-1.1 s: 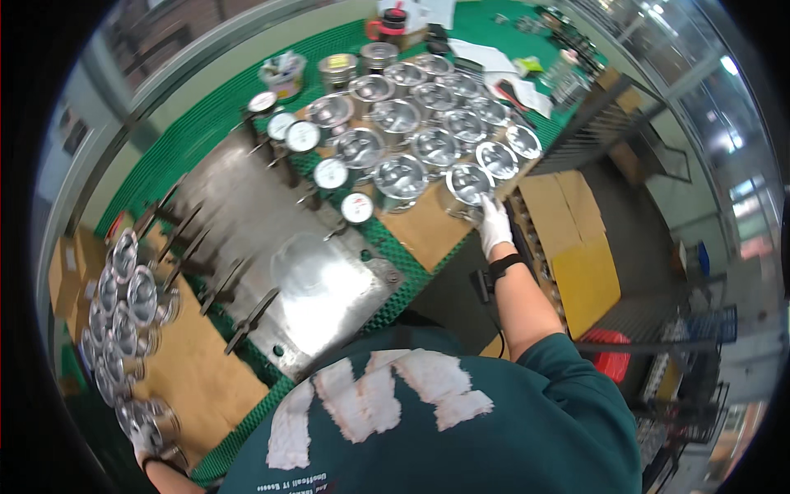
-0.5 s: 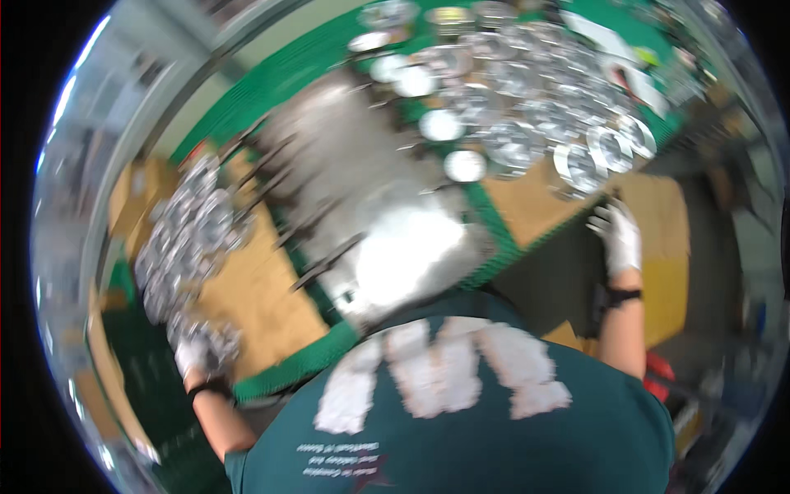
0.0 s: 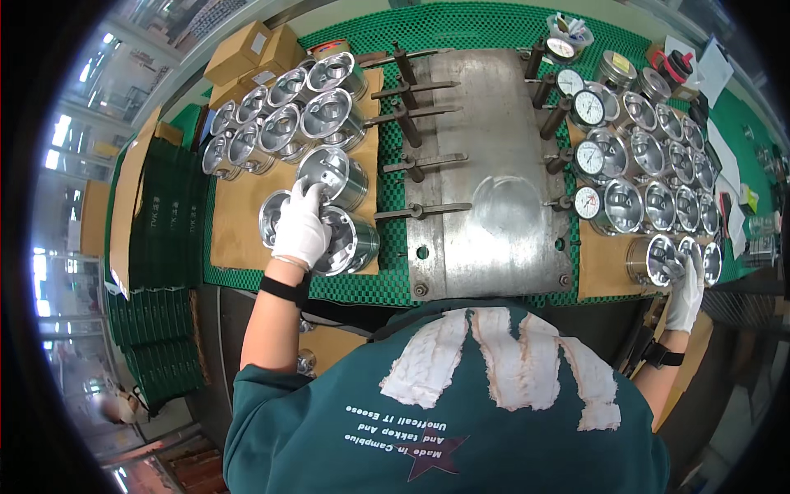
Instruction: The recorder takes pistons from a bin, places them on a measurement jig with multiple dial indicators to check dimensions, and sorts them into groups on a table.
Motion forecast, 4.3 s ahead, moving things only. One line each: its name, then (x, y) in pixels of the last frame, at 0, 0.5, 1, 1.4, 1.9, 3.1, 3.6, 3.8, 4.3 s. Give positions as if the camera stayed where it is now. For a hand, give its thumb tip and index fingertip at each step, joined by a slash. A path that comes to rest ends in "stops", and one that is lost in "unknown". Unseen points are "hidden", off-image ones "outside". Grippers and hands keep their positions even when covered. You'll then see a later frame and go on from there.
shiny aluminum piston: (343, 242) (397, 287) (504, 242) (504, 228) (510, 204) (521, 216) (657, 292) (631, 293) (607, 264)
shiny aluminum piston: (276, 219) (276, 219) (276, 219) (276, 219) (276, 219) (276, 219) (276, 219) (276, 219) (330, 242)
left hand: (321, 224)/(321, 188) (351, 260)/(333, 207) (496, 273)/(494, 215) (491, 262)/(498, 227) (505, 233)/(500, 207) (516, 244)/(511, 205) (287, 200)/(301, 159) (297, 202)/(316, 173) (311, 210)/(309, 187)
right hand: (690, 260)/(691, 245) (480, 319)/(465, 216) (496, 280)/(498, 207) (521, 283)/(525, 233) (521, 262)/(537, 221) (535, 273)/(555, 208) (679, 306)/(682, 283) (649, 297)/(645, 289) (622, 268)/(614, 279)

